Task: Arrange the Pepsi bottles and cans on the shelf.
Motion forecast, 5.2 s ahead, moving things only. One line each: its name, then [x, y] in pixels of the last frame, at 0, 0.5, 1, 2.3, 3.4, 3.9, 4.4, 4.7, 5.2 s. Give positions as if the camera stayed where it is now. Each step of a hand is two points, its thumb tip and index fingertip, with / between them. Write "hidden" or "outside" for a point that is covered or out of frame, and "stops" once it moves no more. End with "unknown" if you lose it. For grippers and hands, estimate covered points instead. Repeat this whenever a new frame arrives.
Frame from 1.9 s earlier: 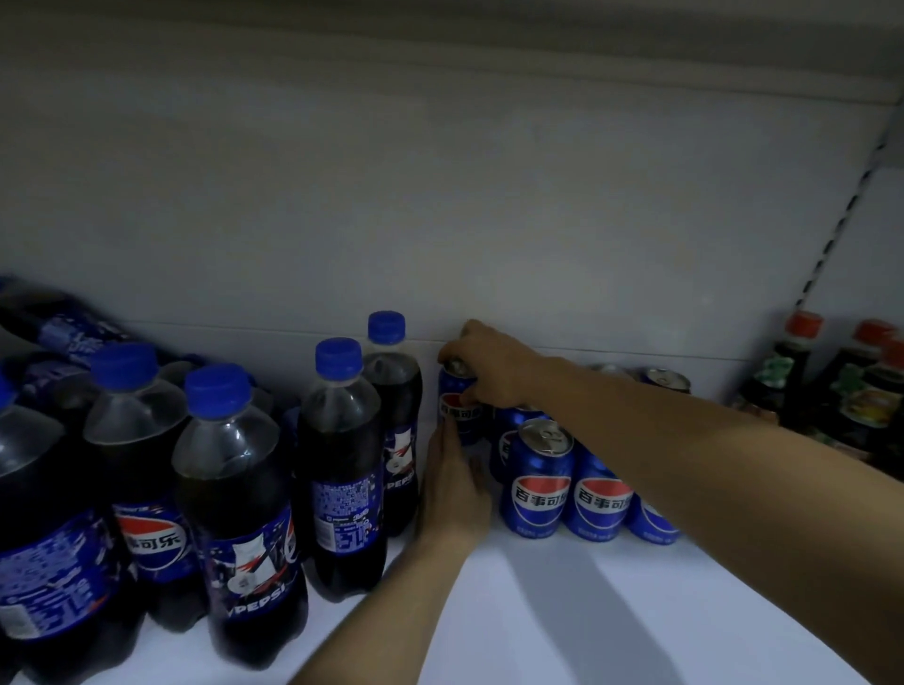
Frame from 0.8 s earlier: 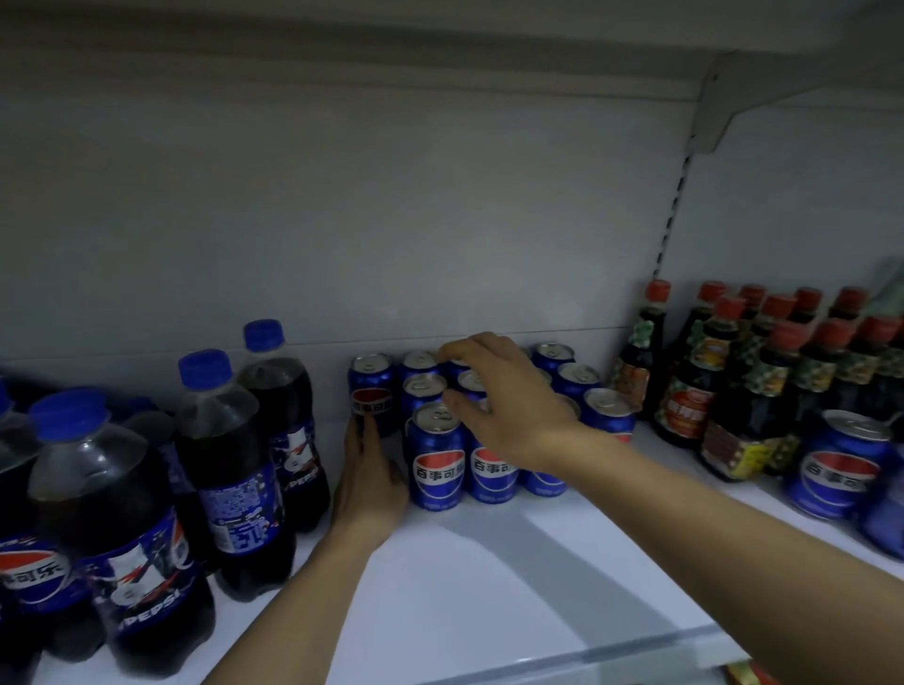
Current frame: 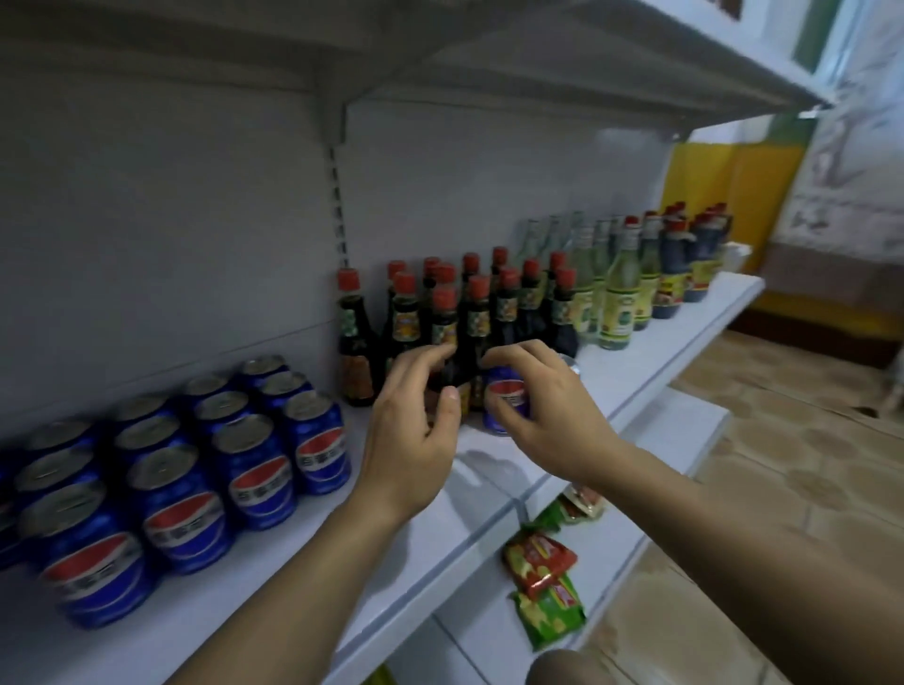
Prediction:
blue Pepsi can: [569, 370] [551, 399] [437, 400] outside outside outside outside outside outside
blue Pepsi can: [504, 398] [504, 398] [504, 398] outside outside outside outside stops
left hand: [448, 384]/[453, 346] [495, 405]/[493, 362] [461, 419]/[432, 379] outside [67, 681]/outside [65, 682]/outside [55, 648]/outside [63, 637]/outside [28, 658]/outside
right hand: [487, 396]/[483, 362] [536, 393]/[551, 351] [494, 327]/[513, 324] outside outside outside outside outside outside

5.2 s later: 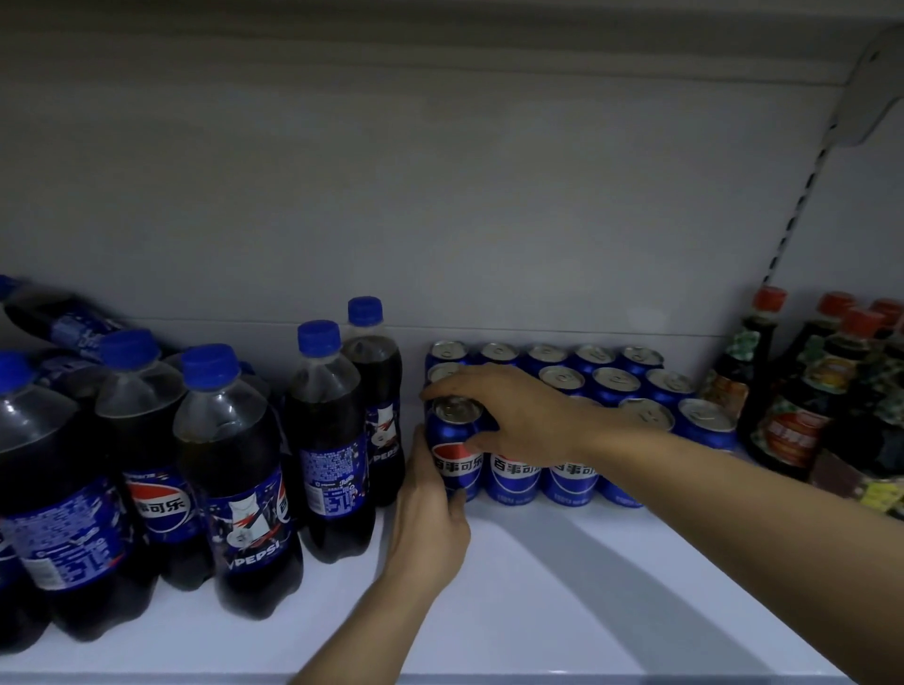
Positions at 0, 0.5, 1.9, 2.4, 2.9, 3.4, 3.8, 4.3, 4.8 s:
blue Pepsi can: [572, 475] [572, 475] [572, 475] [572, 475] [572, 475] [577, 452] stops
blue Pepsi can: [703, 428] [703, 428] [708, 451] [701, 451] [703, 449] [708, 435] [708, 435] [708, 435] [691, 458]
left hand: [458, 494]/[426, 421] [486, 485]/[453, 417] [483, 479]/[441, 415] [480, 480]/[440, 415] stops
right hand: [465, 438]/[422, 386] [543, 457]/[550, 433] [666, 474]/[698, 430] [661, 476]/[695, 429] [632, 484]/[710, 410] [569, 446]/[572, 381] [559, 456]/[554, 381] [624, 456]/[618, 386] [663, 413]/[663, 364]

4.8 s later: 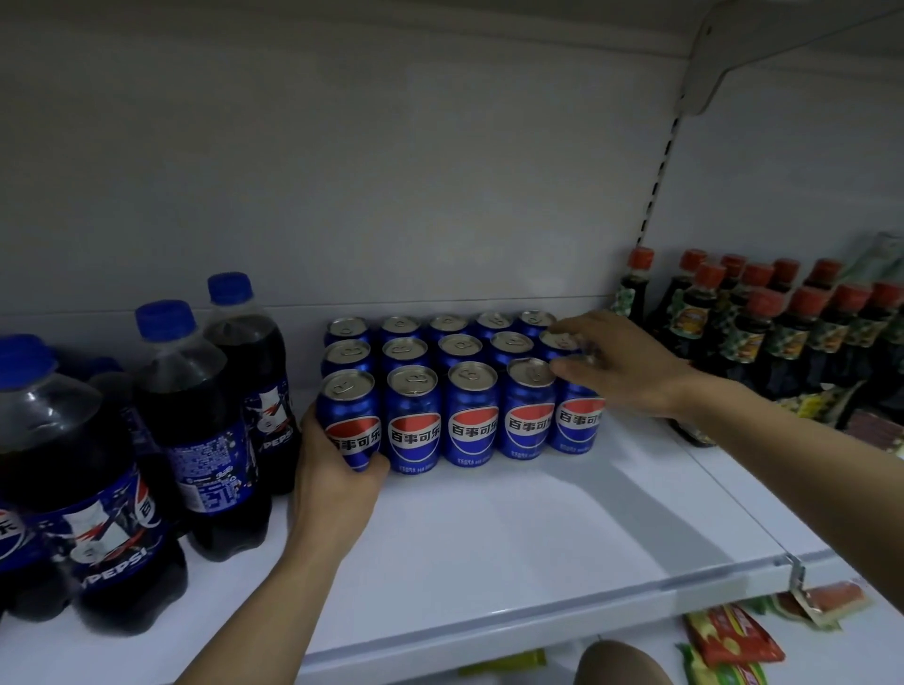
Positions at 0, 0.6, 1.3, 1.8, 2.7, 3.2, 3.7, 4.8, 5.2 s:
Pepsi bottle with blue cap: [257, 386] [257, 386] [257, 386] [257, 386] [245, 368] [212, 199] [236, 245] [106, 179] [106, 179]
Pepsi bottle with blue cap: [202, 435] [202, 435] [202, 435] [202, 435] [202, 435] [202, 435] [202, 435] [197, 334] [240, 302]
left hand: [384, 458]/[337, 396] [386, 459]/[337, 398] [386, 458]/[318, 392] [294, 451]/[270, 355] [219, 295]/[173, 320] [260, 286]/[255, 210] [226, 264]/[223, 233] [225, 225]/[176, 240] [252, 212]/[212, 227]
right hand: [548, 369]/[550, 324] [523, 374]/[519, 317] [401, 400]/[392, 344] [269, 296]/[246, 250] [236, 297]/[235, 283] [201, 101]/[253, 115] [219, 221]/[266, 220] [220, 299]/[187, 190] [236, 324]/[227, 229]

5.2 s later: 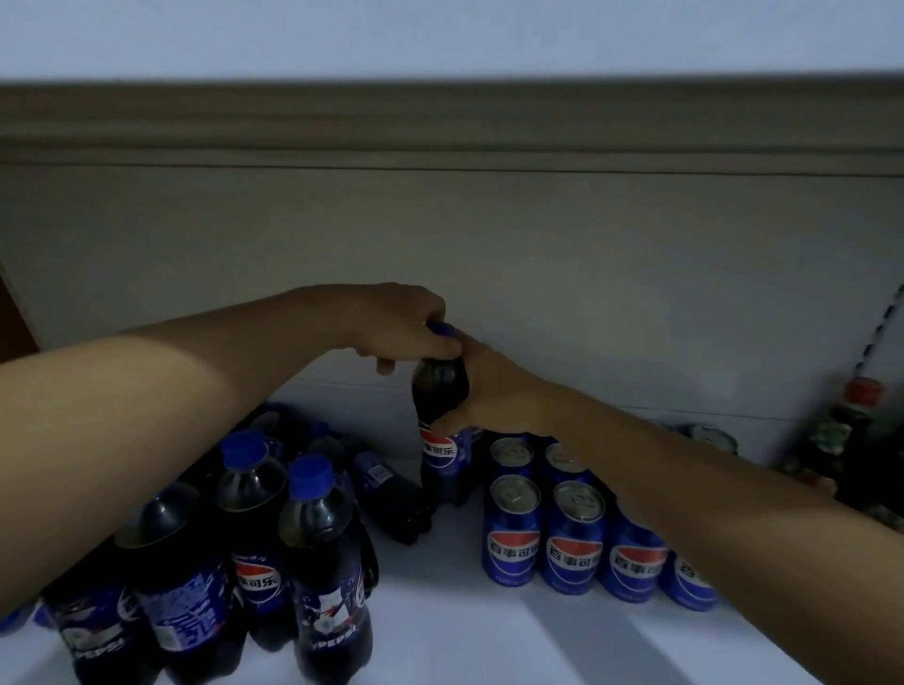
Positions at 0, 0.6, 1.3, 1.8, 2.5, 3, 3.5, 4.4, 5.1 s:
Pepsi bottle with blue cap: [442, 417] [454, 431] [462, 440] [432, 415] stops
Pepsi bottle with blue cap: [326, 572] [326, 572] [326, 572] [326, 572] [421, 495] [451, 487] stops
left hand: [463, 345]/[428, 350] [475, 364]/[441, 372] [470, 359]/[437, 377] [295, 374]/[313, 393] [440, 581]/[419, 498] [459, 564]/[437, 493] [456, 556]/[436, 486] [455, 561]/[431, 480] [439, 560]/[422, 487]
right hand: [434, 433]/[431, 342] [458, 441]/[457, 373] [453, 430]/[458, 337] [258, 489]/[296, 407] [402, 420]/[396, 412] [432, 435]/[429, 431] [437, 430]/[430, 394] [450, 433]/[438, 405] [414, 415]/[402, 375]

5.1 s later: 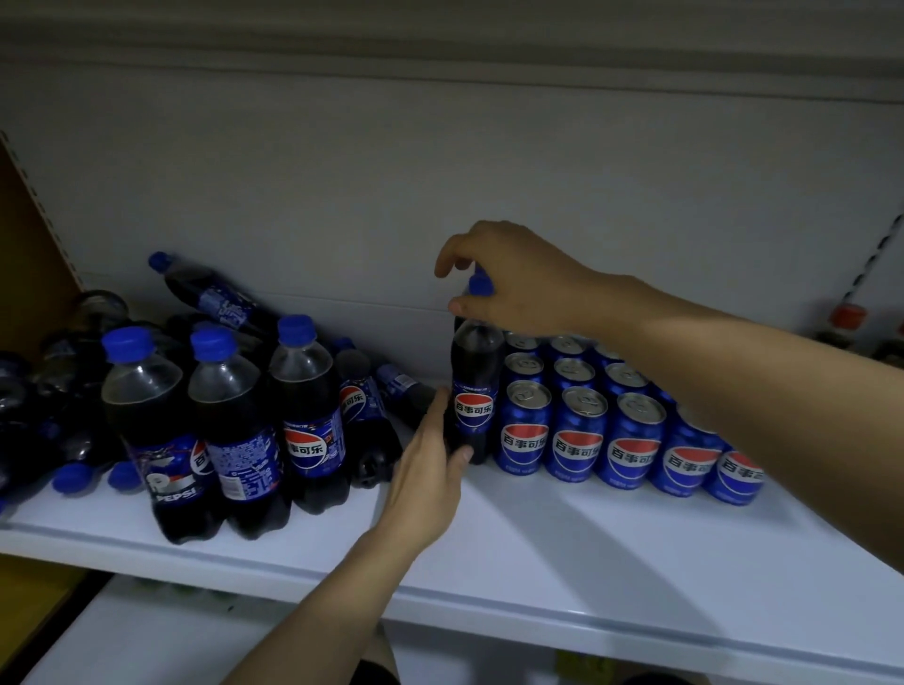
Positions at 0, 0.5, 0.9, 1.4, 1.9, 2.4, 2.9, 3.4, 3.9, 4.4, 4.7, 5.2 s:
Pepsi bottle with blue cap: [398, 386] [398, 386] [398, 386] [398, 386] [411, 375] [371, 304] [352, 267] [383, 283] [421, 276] [431, 308] [430, 317] [437, 271]
Pepsi bottle with blue cap: [363, 412] [363, 412] [363, 412] [363, 412] [363, 412] [363, 412] [363, 412] [363, 412] [363, 412] [363, 412] [363, 412] [389, 403]
left hand: [459, 445]/[446, 384] [322, 379]/[323, 324] [295, 317]/[311, 284] [301, 359]/[333, 331] [317, 320]/[345, 334] [331, 277]/[333, 303] [391, 215]/[385, 205] [434, 265]/[419, 240] [370, 328]/[389, 310] [383, 343]/[401, 332] [374, 337]/[391, 325] [349, 292]/[363, 287]
right hand: [447, 307]/[436, 274] [345, 335]/[335, 314] [360, 332]/[357, 316] [380, 405]/[387, 383] [382, 360]/[394, 348] [357, 322]/[389, 300] [348, 267]/[386, 216] [366, 191]/[409, 203] [408, 209]/[438, 212] [417, 263]/[448, 253] [417, 278]/[446, 260] [381, 363]/[398, 354]

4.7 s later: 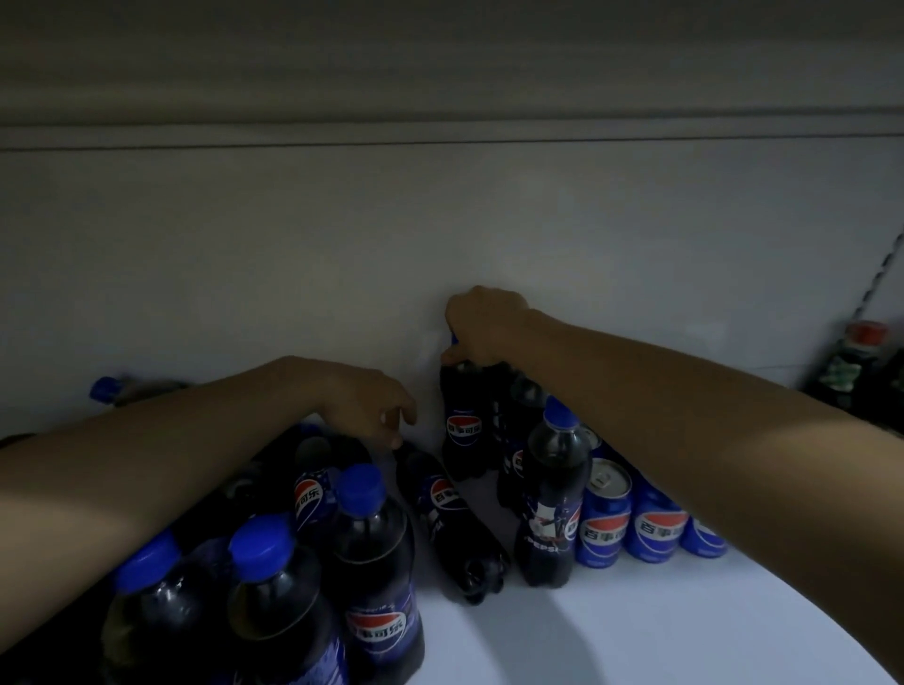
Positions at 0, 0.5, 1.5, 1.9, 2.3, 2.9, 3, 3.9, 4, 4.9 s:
Pepsi bottle with blue cap: [466, 403] [465, 347] stops
Pepsi bottle with blue cap: [451, 518] [457, 523] [459, 318] [488, 335] [483, 441] [479, 455] [478, 453] [507, 406] stops
Pepsi bottle with blue cap: [374, 583] [374, 583] [374, 583] [374, 583] [374, 583] [374, 583] [377, 586] [467, 477] [469, 482] [470, 468]
left hand: [406, 439]/[415, 415] [374, 395]/[382, 380] [473, 395]/[472, 345] [491, 429]/[491, 345] [423, 521]/[411, 462] [393, 551]/[397, 496] [393, 536]/[398, 497] [493, 419]/[473, 406] [496, 423]/[474, 407] [496, 550]/[477, 480]
right hand: [444, 360]/[470, 332] [420, 467]/[431, 449] [424, 310]/[490, 226] [457, 190]/[488, 196] [424, 376]/[461, 336] [436, 402]/[474, 358] [438, 399]/[471, 349] [519, 372]/[522, 370] [528, 374]/[529, 375] [540, 475]/[551, 407]

